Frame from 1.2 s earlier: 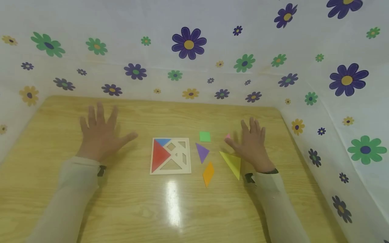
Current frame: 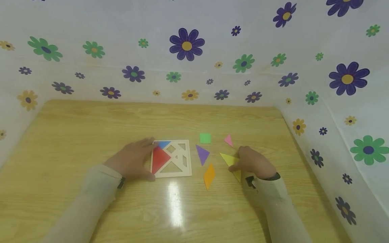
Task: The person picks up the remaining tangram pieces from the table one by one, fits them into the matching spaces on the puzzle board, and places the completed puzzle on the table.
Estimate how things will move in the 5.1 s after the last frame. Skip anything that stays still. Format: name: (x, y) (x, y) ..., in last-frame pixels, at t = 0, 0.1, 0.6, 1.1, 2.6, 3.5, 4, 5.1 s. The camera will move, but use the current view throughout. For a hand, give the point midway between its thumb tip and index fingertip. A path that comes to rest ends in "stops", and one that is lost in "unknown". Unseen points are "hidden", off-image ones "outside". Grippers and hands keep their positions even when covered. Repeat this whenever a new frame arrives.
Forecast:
large yellow triangle piece: (232, 163) (232, 163) (232, 163) (232, 160) (221, 147) (204, 143) (184, 153) (174, 168)
right hand: (234, 163) (233, 164) (232, 164) (232, 159) (225, 147) (211, 143) (192, 151) (183, 163)

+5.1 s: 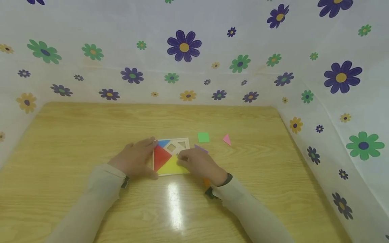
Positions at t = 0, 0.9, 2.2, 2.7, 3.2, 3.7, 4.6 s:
orange parallelogram piece: (207, 182) (207, 182) (207, 182) (207, 182) (207, 182) (207, 182) (212, 172)
right hand: (182, 163) (181, 161) (182, 162) (183, 164) (187, 160) (211, 163) (212, 159)

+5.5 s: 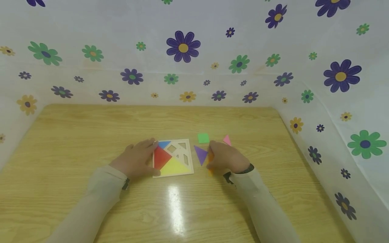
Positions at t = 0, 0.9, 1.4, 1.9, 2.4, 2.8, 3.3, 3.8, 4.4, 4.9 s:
orange parallelogram piece: (210, 163) (211, 158) (211, 157) (211, 157) (210, 155) (209, 155) (209, 153) (208, 154) (206, 148) (203, 144)
right hand: (211, 160) (211, 154) (210, 154) (211, 155) (211, 155) (210, 154) (211, 152) (209, 150) (207, 146) (205, 142)

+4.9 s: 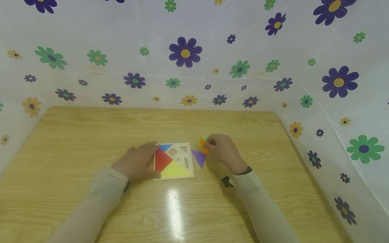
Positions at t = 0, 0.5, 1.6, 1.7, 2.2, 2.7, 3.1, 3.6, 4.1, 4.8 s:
orange parallelogram piece: (204, 146) (203, 145) (199, 145) (198, 146) (191, 151) (188, 155) (186, 158) (186, 161) stops
right hand: (206, 145) (205, 144) (201, 144) (200, 145) (193, 150) (190, 152) (189, 156) (190, 159) stops

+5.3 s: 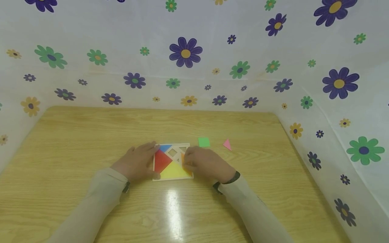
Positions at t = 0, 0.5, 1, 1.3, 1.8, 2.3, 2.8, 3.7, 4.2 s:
purple triangle piece: (200, 161) (200, 161) (199, 157) (199, 156) (211, 159) (218, 166) stops
green square piece: (204, 142) (204, 142) (204, 142) (204, 142) (204, 142) (204, 142) (203, 143) (204, 151) (204, 153)
right hand: (189, 166) (197, 149) (199, 159) (198, 159) (210, 156) (209, 150) (203, 154) (205, 152) (205, 151)

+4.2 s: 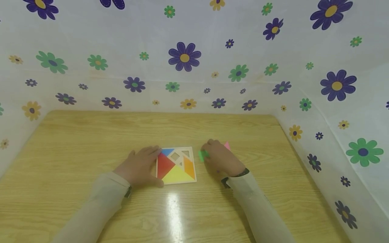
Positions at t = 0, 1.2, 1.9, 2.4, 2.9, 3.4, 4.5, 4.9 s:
green square piece: (204, 155) (206, 157) (204, 157) (201, 152) (198, 149) (191, 148) (175, 157) (175, 157)
right hand: (205, 154) (207, 156) (206, 154) (203, 150) (202, 148) (196, 147) (179, 152) (180, 153)

